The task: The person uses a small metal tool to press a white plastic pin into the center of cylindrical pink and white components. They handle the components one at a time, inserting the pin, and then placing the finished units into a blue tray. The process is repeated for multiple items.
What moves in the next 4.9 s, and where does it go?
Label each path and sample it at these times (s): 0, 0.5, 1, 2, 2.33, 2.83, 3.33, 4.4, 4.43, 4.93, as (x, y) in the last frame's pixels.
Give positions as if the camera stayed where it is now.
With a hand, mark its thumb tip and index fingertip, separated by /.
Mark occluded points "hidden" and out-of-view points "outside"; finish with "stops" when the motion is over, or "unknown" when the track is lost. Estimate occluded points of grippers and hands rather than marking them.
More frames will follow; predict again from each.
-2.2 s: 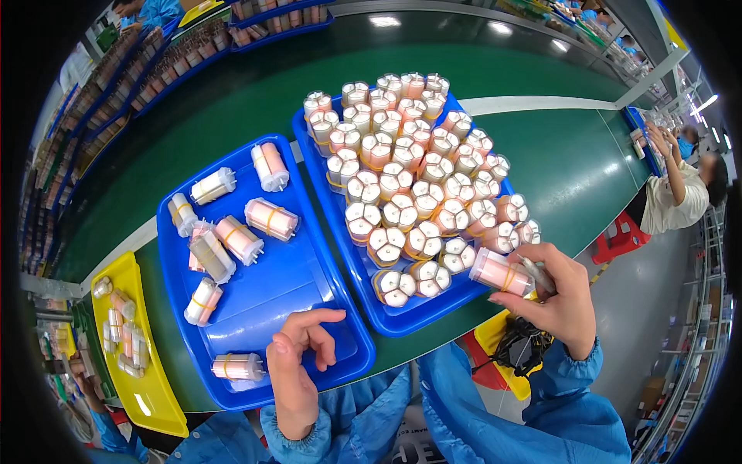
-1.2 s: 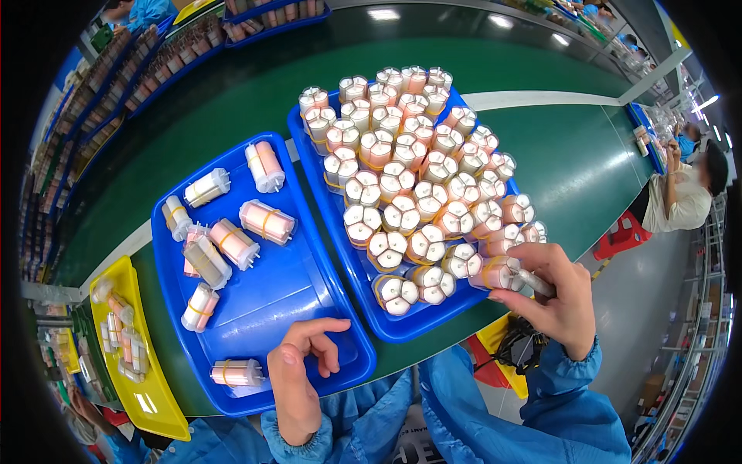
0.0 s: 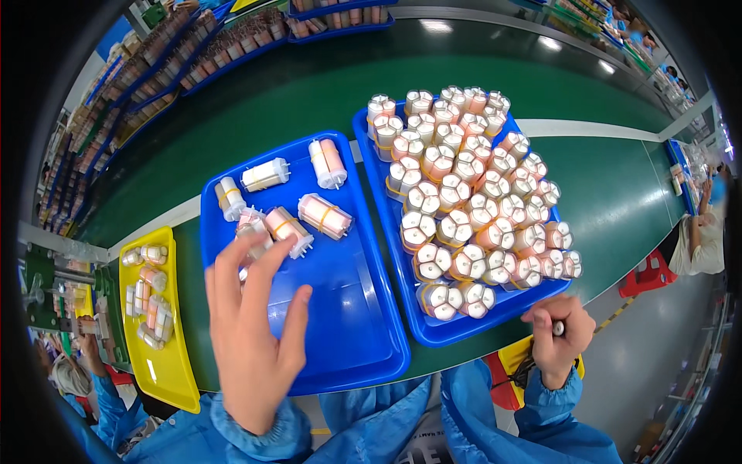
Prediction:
small metal tool with wrapped handle: (558, 328) (458, 428) (380, 362) (374, 322) (367, 315) (380, 310) (396, 313) (373, 378) (373, 379) (380, 375)
banded pink and white cylinder bundle: (325, 216) (341, 234) (302, 281) (328, 350) (319, 330) (293, 314) (287, 339) (285, 318) stops
left hand: (294, 295)/(293, 252) (333, 255)/(343, 220) (267, 262)/(304, 231) (318, 361)/(297, 311) (323, 345)/(299, 289) (310, 317)/(289, 274) (280, 352)/(279, 307) (249, 284)/(284, 290) (253, 284)/(285, 290) (256, 284)/(298, 292)
right hand: (528, 309)/(541, 309) (408, 424)/(432, 411) (341, 371)/(368, 371) (337, 364)/(324, 297) (325, 341)/(327, 280) (355, 329)/(347, 285) (405, 343)/(381, 286) (361, 397)/(350, 379) (366, 398)/(353, 378) (373, 402)/(362, 374)

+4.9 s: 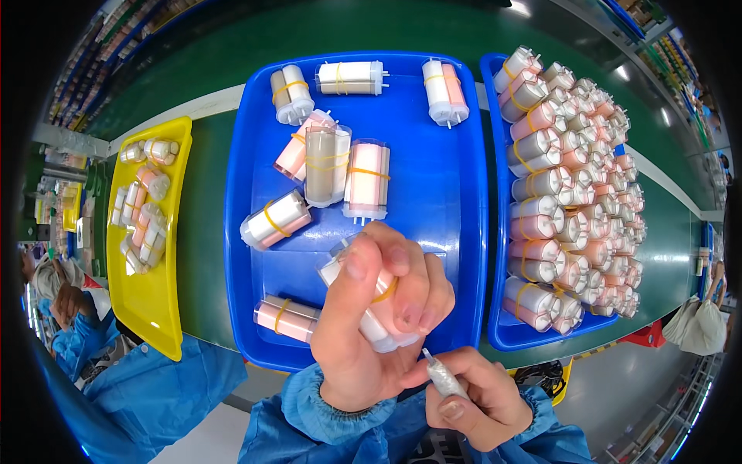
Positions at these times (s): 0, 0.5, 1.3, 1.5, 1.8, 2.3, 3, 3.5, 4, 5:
small metal tool with wrapped handle: (445, 380) (420, 385) (424, 396) (500, 357) (494, 340) (491, 316) (480, 298) (473, 296) (468, 294) (463, 310)
banded pink and white cylinder bundle: (371, 296) (377, 308) (389, 314) (406, 309) (414, 310) (426, 300) (458, 352) (419, 328) (400, 299) (380, 296)
left hand: (321, 231)/(397, 262) (282, 251)/(398, 272) (284, 252)/(409, 275) (314, 224)/(435, 269) (312, 231)/(434, 267) (289, 279)/(424, 233) (484, 393)/(449, 317) (442, 346)/(444, 292) (394, 310)/(397, 258) (327, 273)/(400, 244)
right hand: (432, 413)/(419, 373) (422, 405)/(396, 390) (420, 427)/(402, 389) (418, 397)/(471, 344) (402, 375)/(461, 329) (414, 371)/(488, 289) (466, 341)/(450, 287) (493, 290)/(441, 266) (476, 309)/(441, 275) (468, 331)/(439, 291)

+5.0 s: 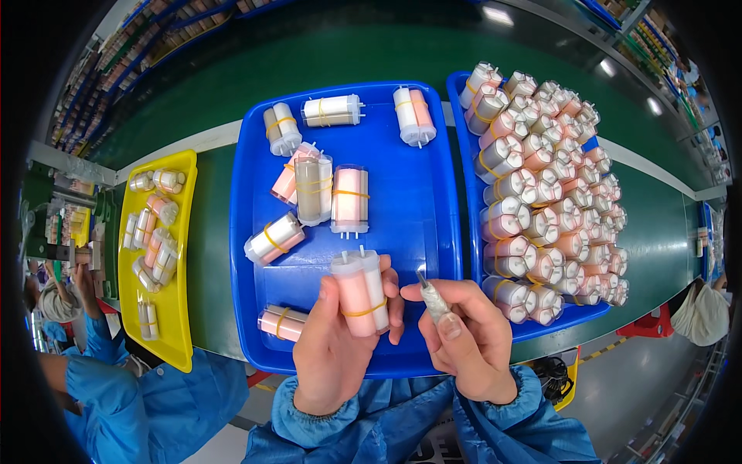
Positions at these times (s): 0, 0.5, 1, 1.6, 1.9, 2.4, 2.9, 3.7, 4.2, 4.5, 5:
small metal tool with wrapped handle: (435, 304) (433, 306) (379, 411) (346, 354) (409, 419) (587, 375) (555, 339) (480, 433) (442, 331) (399, 320) (423, 326)
banded pink and white cylinder bundle: (361, 295) (360, 306) (387, 331) (345, 323) (400, 392) (585, 332) (567, 311) stops
banded pink and white cylinder bundle: (349, 200) (349, 200) (349, 200) (349, 200) (349, 200) (349, 200) (349, 200) (342, 258) (396, 314) (375, 305) (376, 300)
left hand: (316, 278)/(379, 253) (332, 298)/(385, 265) (345, 299)/(440, 289) (206, 338)/(282, 390) (217, 316)/(275, 377) (222, 311)/(278, 370) (258, 314)/(304, 375) (365, 271)/(328, 223) (394, 354)/(378, 287) (313, 335)/(283, 296) (309, 309)/(311, 281)
right hand: (440, 322)/(413, 289) (438, 327)/(413, 293) (401, 374)/(367, 370) (366, 364)/(348, 302) (403, 416)/(412, 373) (553, 359)/(598, 322) (536, 333)/(571, 300) (446, 436)/(442, 410) (389, 349)/(398, 270) (374, 337)/(374, 277) (382, 332)/(374, 277)

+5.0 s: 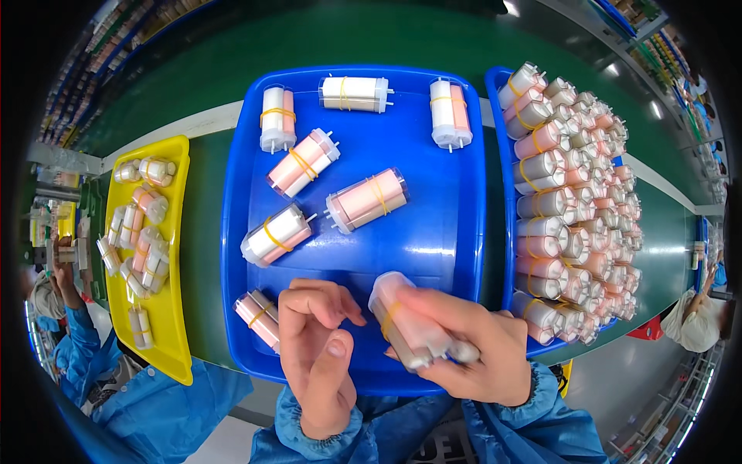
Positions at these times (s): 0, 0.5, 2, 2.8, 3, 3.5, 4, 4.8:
small metal tool with wrapped handle: (460, 350) (485, 379) (435, 422) (392, 391) (391, 395) (392, 397) hidden hidden
banded pink and white cylinder bundle: (407, 320) (375, 329) (309, 360) (338, 345) (338, 356) (350, 370) (385, 400) (422, 365)
left hand: (343, 344)/(337, 304) (367, 329)/(395, 267) (242, 378)/(323, 297) (231, 323)/(354, 254) (226, 338)/(349, 281) (240, 376)/(365, 314) (269, 337)/(414, 341) (310, 375)/(357, 262)
right hand: (412, 354)/(410, 300) (441, 383)/(450, 326) (429, 433)/(412, 399) (395, 403)/(371, 391) (394, 405)/(375, 398) (400, 415)/(379, 406) (395, 420)/(458, 392) (422, 401)/(446, 339)

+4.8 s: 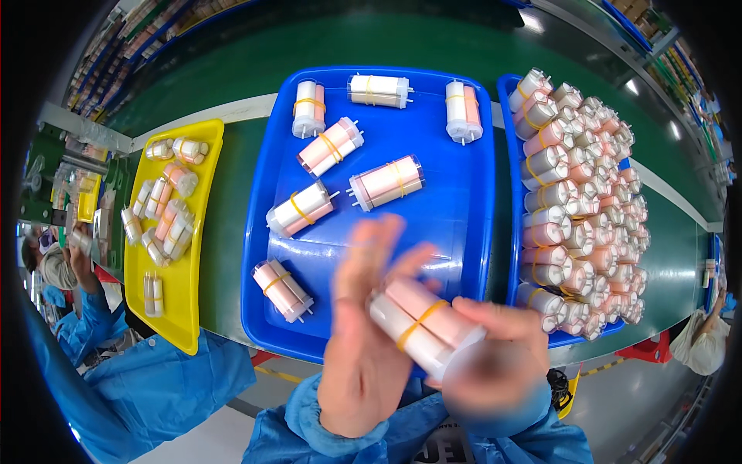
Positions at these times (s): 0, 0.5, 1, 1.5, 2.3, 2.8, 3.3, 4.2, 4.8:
small metal tool with wrapped handle: hidden (487, 283) (482, 287) (473, 312) (402, 354) (402, 350) (390, 341) (389, 358) (399, 351)
banded pink and white cylinder bundle: (425, 328) (438, 320) (420, 303) (413, 311) (341, 298) (331, 297) (325, 297) (335, 287) (337, 290)
left hand: (317, 310)/(373, 225) (457, 333)/(447, 265) (430, 312)/(409, 243) (424, 344)/(392, 246) (316, 312)/(351, 234) (255, 289)/(338, 234) (318, 295)/(348, 242) (289, 274)/(342, 216) (334, 266)/(326, 213)
right hand: (423, 376)/(450, 308) (469, 304)/(450, 285) (462, 300)/(442, 277) (433, 327)/(449, 269) (386, 374)/(384, 348) (388, 370)/(383, 348) (384, 357)/(371, 356) (379, 372)/(380, 380) (389, 368)/(386, 370)

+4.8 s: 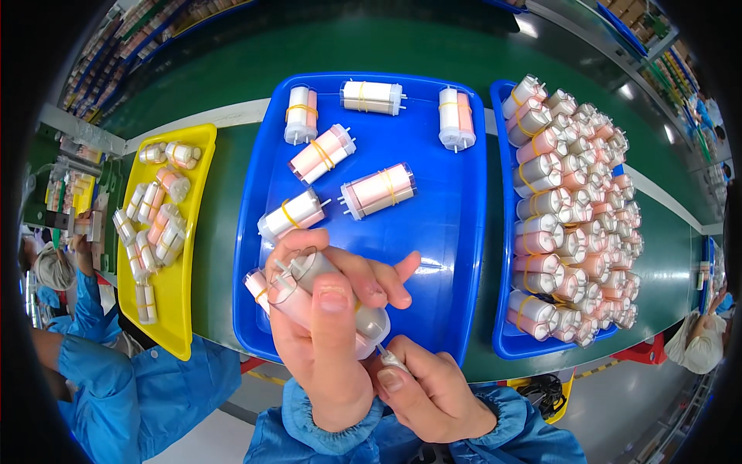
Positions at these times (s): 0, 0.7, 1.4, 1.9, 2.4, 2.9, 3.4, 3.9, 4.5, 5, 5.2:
small metal tool with wrapped handle: (391, 361) (395, 362) (490, 381) (453, 338) (475, 345) (467, 318) (457, 323) (455, 343) (452, 349) (487, 329) (480, 341)
banded pink and white cylinder bundle: (327, 304) (321, 316) (359, 326) (393, 334) (399, 347) (346, 315) (359, 307) (355, 310) (391, 334) (422, 314) (402, 297)
left hand: (323, 281)/(315, 225) (336, 300)/(320, 245) (377, 321)/(365, 241) (358, 300)/(387, 252) (357, 336)/(425, 303) (300, 311)/(356, 258) (271, 273)/(364, 244) (247, 281)/(358, 239) (323, 295)/(394, 263) (410, 335)/(447, 297) (426, 322)/(410, 279)
right hand: (380, 377)/(378, 379) (389, 381)/(384, 390) (411, 391)/(442, 336) (406, 367)/(413, 277) (403, 390)/(422, 284) (397, 363)/(432, 275) (401, 355)/(423, 283) (393, 361)/(424, 290) (393, 369)/(421, 287) (414, 364)/(458, 257) (414, 342)/(459, 266)

